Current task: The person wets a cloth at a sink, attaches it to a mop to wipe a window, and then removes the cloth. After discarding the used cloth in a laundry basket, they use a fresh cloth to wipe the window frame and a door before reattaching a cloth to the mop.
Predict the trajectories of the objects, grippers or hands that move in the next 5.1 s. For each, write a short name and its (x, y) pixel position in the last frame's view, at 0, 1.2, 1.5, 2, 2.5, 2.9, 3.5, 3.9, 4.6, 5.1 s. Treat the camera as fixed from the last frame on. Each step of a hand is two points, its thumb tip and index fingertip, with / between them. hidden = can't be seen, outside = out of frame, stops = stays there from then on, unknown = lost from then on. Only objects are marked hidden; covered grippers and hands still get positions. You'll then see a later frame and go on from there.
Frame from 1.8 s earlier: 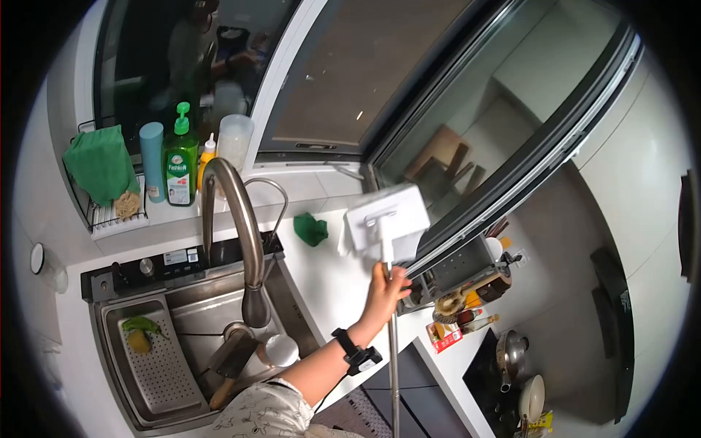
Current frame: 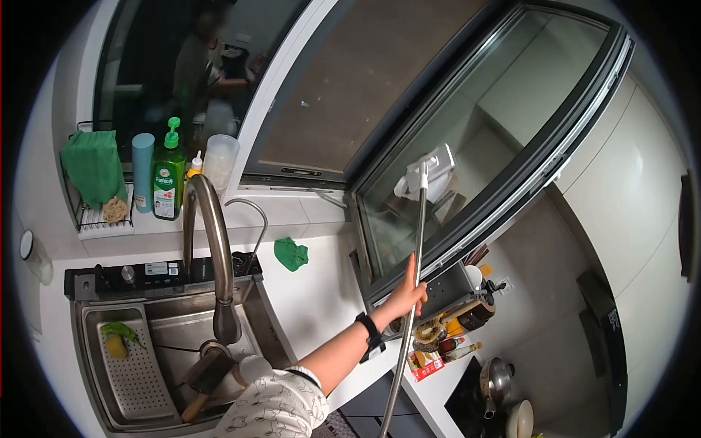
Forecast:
flat mop with metal handle: hidden (415, 306) (381, 329) (371, 307) (372, 318) (379, 350) (380, 398) outside (309, 434) outside
white cleaning cloth: hidden (407, 212) (374, 235) (369, 212) (371, 200) (369, 215) (387, 256) (359, 345) (209, 361) hidden

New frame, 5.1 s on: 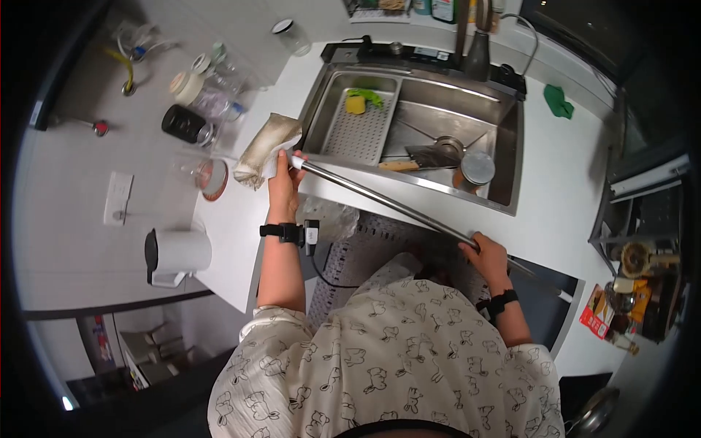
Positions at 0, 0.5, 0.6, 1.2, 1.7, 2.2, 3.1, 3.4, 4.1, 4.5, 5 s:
flat mop with metal handle: (394, 205) (368, 179) (362, 176) (370, 170) (334, 160) (334, 161) (351, 156) (384, 177) (428, 143) stops
white cleaning cloth: (266, 150) (255, 154) (255, 156) (266, 142) (250, 140) (251, 102) (399, 86) (545, 127) (625, 149) (621, 158) (622, 155)
left hand: (281, 151)/(288, 147) (269, 166)/(273, 162) (264, 167)/(270, 162) (258, 143)/(276, 127) (249, 143)/(275, 121) (248, 143)/(277, 118) (253, 146)/(255, 137) (261, 156)/(260, 165) (380, 108)/(379, 105) (382, 82)/(384, 82) (383, 78)/(385, 77)
right hand: (461, 247)/(475, 244) (439, 208)/(455, 208) (441, 204)/(458, 204) (456, 213)/(470, 212) (259, 106)/(253, 102) (246, 81)/(251, 83) (421, 44)/(419, 52) (587, 107)/(581, 112) (614, 151)/(615, 148) (616, 174)/(616, 170) (614, 167)/(618, 164)

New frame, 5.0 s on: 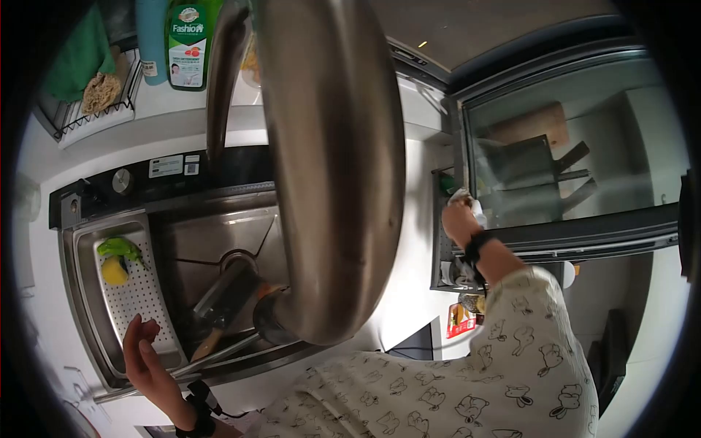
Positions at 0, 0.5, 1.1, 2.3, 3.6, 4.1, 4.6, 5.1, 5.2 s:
white cleaning cloth: (464, 203) (467, 176) (462, 118) (453, 100) hidden (505, 232) hidden (581, 208) (545, 214)
left hand: (139, 340)/(134, 317) (157, 335)/(149, 319) (161, 319)/(145, 299) (213, 286)/(196, 276) (127, 413)/(113, 388) (123, 375)/(110, 349) (126, 358)/(114, 332) (112, 373)/(100, 346) (114, 380)/(102, 353)
right hand: (454, 219)/(459, 213) (455, 190)/(460, 171) (453, 116)/(456, 109) (450, 107)/(450, 106) (453, 241)/(452, 238) (516, 230)/(514, 225) unknown

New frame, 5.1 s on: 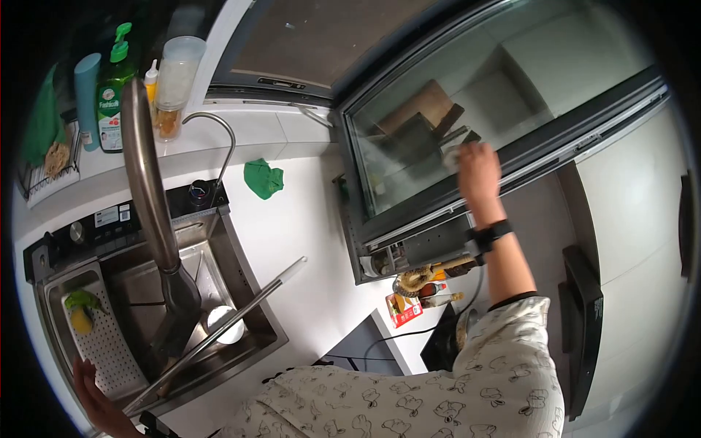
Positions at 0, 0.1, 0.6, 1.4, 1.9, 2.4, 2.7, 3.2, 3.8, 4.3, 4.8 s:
white cleaning cloth: (455, 157) (421, 177) (374, 210) (274, 282) (261, 282) (352, 194) (353, 165) (341, 132) (329, 101) (293, 99) (250, 93)
left hand: (83, 375)/(73, 356) (82, 373)/(73, 355) (82, 400)/(70, 377) (246, 321)/(249, 311) (251, 295)/(249, 290) (262, 300)/(256, 281) (252, 289)/(250, 273) (232, 279)/(232, 265) (230, 281)/(231, 264) (184, 275)/(179, 274) (103, 306)/(102, 307)
right hand: (464, 161)/(463, 154) (429, 183)/(427, 178) (359, 214)/(359, 212) (291, 274)/(274, 263) (278, 270)/(269, 269) (354, 202)/(351, 195) (352, 169)/(352, 168) (338, 111)/(338, 110) (336, 102)/(334, 100) (299, 103)/(295, 99) (257, 98)/(252, 96)

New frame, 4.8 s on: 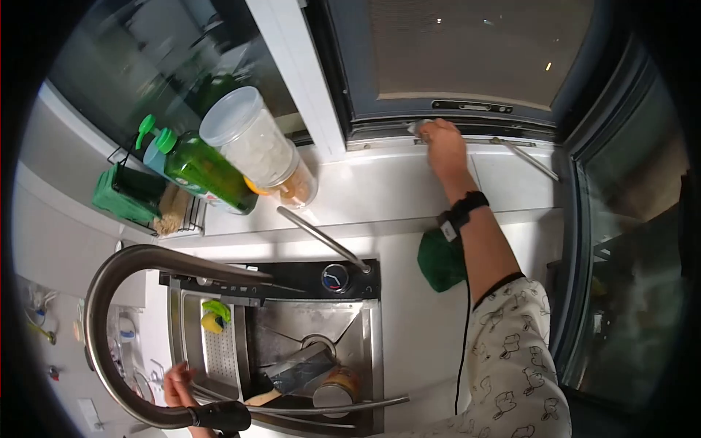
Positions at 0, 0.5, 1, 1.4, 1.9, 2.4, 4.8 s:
white cleaning cloth: (418, 129) (393, 131) (349, 147) (349, 141) (353, 138) (354, 139) (539, 134)
left hand: (177, 375)/(184, 369) (161, 390)/(159, 382) (167, 397)/(166, 391) (173, 399)/(169, 391) (182, 392)/(181, 384) (187, 396)/(183, 389) (183, 383)/(179, 375)
right hand: (431, 136)/(423, 133) (391, 141)/(383, 138) (356, 150)/(349, 150) (357, 150)/(352, 148) (367, 153)/(356, 148) (363, 151)/(357, 147) (538, 143)/(537, 144)

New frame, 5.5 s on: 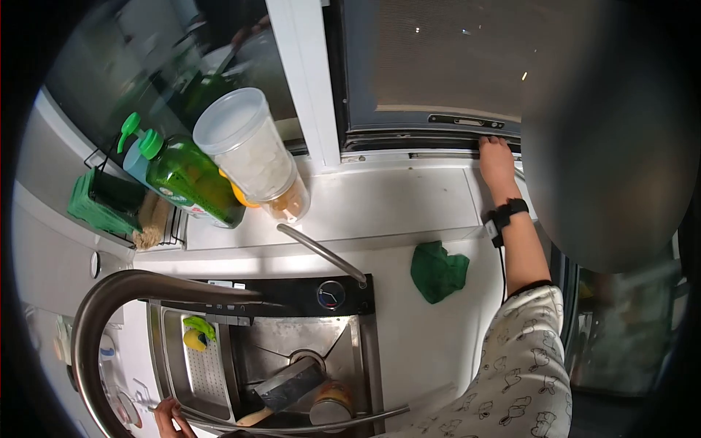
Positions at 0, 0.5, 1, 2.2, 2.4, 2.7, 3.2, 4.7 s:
white cleaning cloth: (485, 140) (444, 162) (413, 159) (472, 146) (536, 133) (538, 153) (507, 153) (517, 168)
left hand: (175, 413)/(171, 403) (167, 416)/(165, 408) (175, 410)/(171, 401) (178, 411)/(171, 399) (183, 409)/(174, 398) (184, 399)/(177, 388) (182, 396)/(179, 382) unknown
right hand: (487, 150)/(485, 147) (452, 154)/(446, 150) (426, 151)/(422, 147) (487, 143)/(484, 137) (538, 146)/(537, 137) (529, 163)/(528, 160) (516, 159)/(509, 154) (521, 176)/(517, 173)

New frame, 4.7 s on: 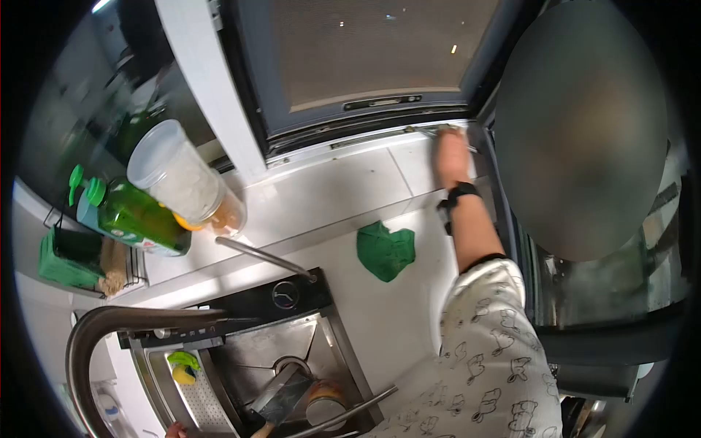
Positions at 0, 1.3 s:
white cleaning cloth: (441, 134) (277, 167)
right hand: (446, 141)/(442, 139) (280, 160)/(276, 157)

